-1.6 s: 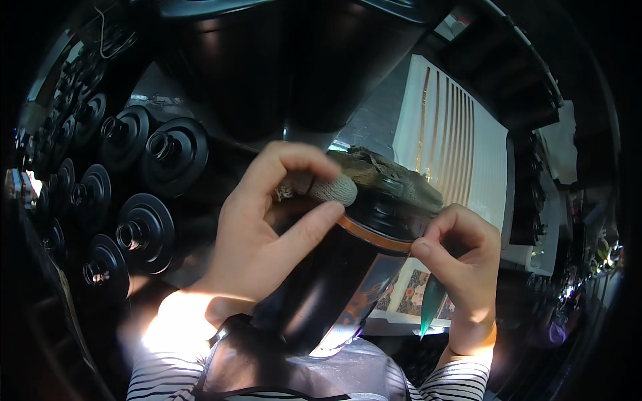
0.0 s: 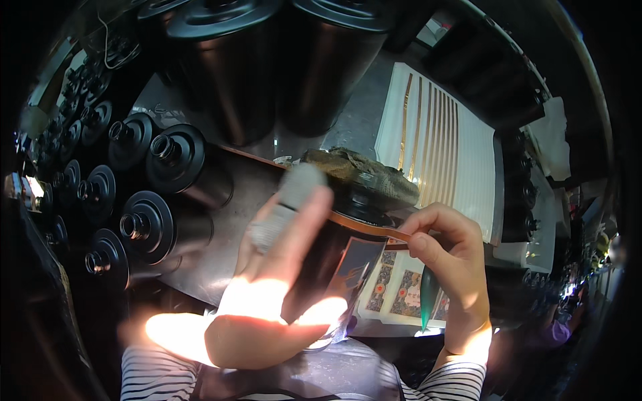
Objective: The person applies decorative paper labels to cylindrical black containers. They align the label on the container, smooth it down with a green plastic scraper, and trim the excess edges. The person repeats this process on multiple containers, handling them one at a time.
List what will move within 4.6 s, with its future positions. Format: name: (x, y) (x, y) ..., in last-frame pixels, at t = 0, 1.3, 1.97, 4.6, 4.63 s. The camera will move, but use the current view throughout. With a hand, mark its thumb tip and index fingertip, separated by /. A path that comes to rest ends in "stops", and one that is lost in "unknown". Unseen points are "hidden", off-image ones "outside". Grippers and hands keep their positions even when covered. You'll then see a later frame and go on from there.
black cylindrical bottle with decorative label: (329, 269) (333, 267) (340, 271) stops
green plastic scraper: (428, 298) (432, 296) (430, 296) (407, 297) (407, 295)
gold decorative strip: (363, 228) (390, 237) (367, 226) (359, 227) (362, 229)
left hand: (352, 308)/(348, 215) (333, 289)/(376, 250) (333, 291)/(342, 213) (334, 289)/(326, 208) (333, 285)/(343, 219)
right hand: (408, 236)/(405, 235) (420, 236)/(418, 241) (413, 237)/(417, 237) (394, 239)/(395, 238) (394, 238)/(394, 238)

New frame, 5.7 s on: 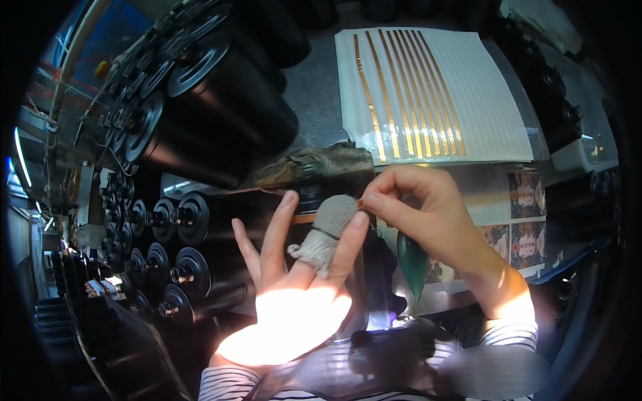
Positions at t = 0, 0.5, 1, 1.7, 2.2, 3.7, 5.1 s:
black cylindrical bottle with decorative label: (336, 263) (329, 263) (326, 265) (338, 262) (332, 279) (332, 265) (327, 279)
green plastic scraper: (411, 266) (387, 325) (419, 270) (445, 209) (399, 255) (357, 293) hidden
gold decorative strip: (309, 217) (312, 213) (311, 215) (321, 207) (280, 220) (312, 211) (306, 210)
gold decorative strip: (369, 97) (369, 97) (369, 97) (369, 97) (369, 97) (369, 97) (370, 360)
left hand: (325, 267)/(361, 218) (313, 272)/(275, 209) (297, 213)/(296, 202) (299, 250)/(298, 202) (317, 252)/(344, 213) (313, 266)/(297, 216) (342, 367)/(341, 364)
right hand: (372, 202)/(369, 200) (383, 273)/(367, 230) (395, 246)/(355, 206) (456, 184)/(443, 179) (394, 257)/(406, 238) (371, 291)/(364, 269) (382, 370)/(387, 361)

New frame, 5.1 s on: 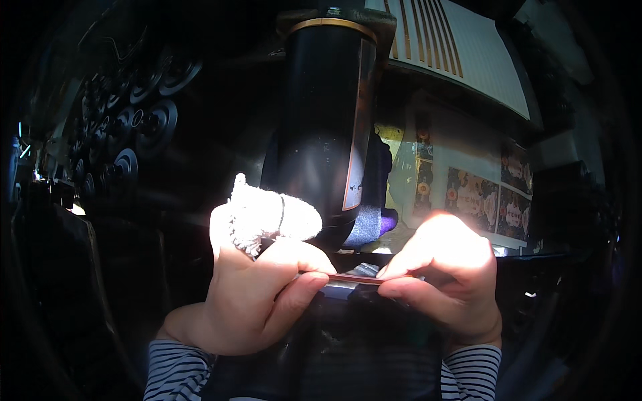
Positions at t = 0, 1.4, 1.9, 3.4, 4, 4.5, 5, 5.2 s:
black cylindrical bottle with decorative label: (323, 130) (323, 130) (315, 125) (323, 135) (336, 124) (338, 131) (340, 142) (344, 146)
green plastic scraper: hidden (378, 282) (381, 273) (375, 274) (395, 271) (403, 275) (397, 287) (403, 294)
gold decorative strip: (331, 22) (331, 22) (312, 24) (311, 36) (344, 31) (344, 34) (339, 41) (346, 47)
gold decorative strip: (354, 280) (317, 224) (338, 229) (316, 232) (326, 222) (330, 229) (328, 239) (318, 243)
left hand: (318, 277)/(316, 274) (293, 229)/(272, 225) (313, 225)/(276, 140) (293, 247)/(290, 218) (328, 226)/(290, 149) (357, 249)/(371, 231) (305, 253)/(291, 217) (355, 272)/(362, 260)
right hand: (379, 285)/(386, 269) (355, 231)/(368, 228) (359, 226)/(377, 223) (348, 223)/(361, 229) (364, 225)/(373, 223) (385, 210)/(377, 219) (366, 240)/(371, 235) (380, 241)/(375, 240)

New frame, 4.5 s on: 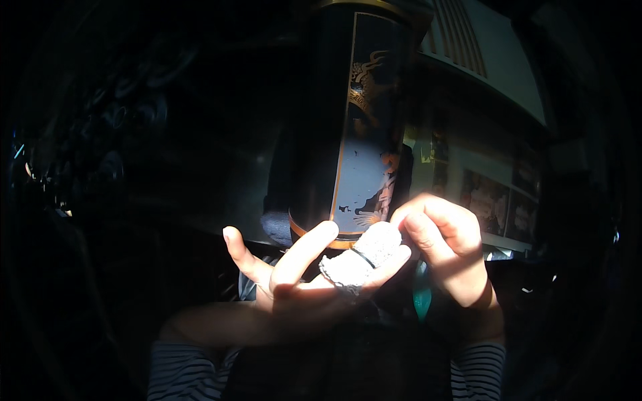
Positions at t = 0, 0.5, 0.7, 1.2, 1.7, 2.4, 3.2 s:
black cylindrical bottle with decorative label: (351, 125) (357, 137) (361, 141) (367, 158) (379, 114) (355, 131) (360, 139)
green plastic scraper: (422, 296) (416, 310) (421, 316) (428, 355) (449, 306) (421, 306) (432, 318)
gold decorative strip: (366, 3) (365, 6) (374, 14) (378, 18) outside hidden hidden
gold decorative strip: (340, 244) (340, 256) (327, 260) (354, 287) (353, 245) (355, 256) (358, 271)
left hand: (368, 261)/(390, 249) (309, 266)/(293, 229) (366, 288)/(381, 286) (295, 276)/(289, 236) (374, 284)/(397, 258) (381, 285)/(381, 255) (385, 278)/(407, 264)
right hand: (405, 221)/(393, 230) (383, 256)/(388, 250) (398, 257)/(392, 255) (407, 305)/(417, 299) (425, 255)/(428, 249) (406, 240)/(398, 238) (417, 244)/(404, 250)

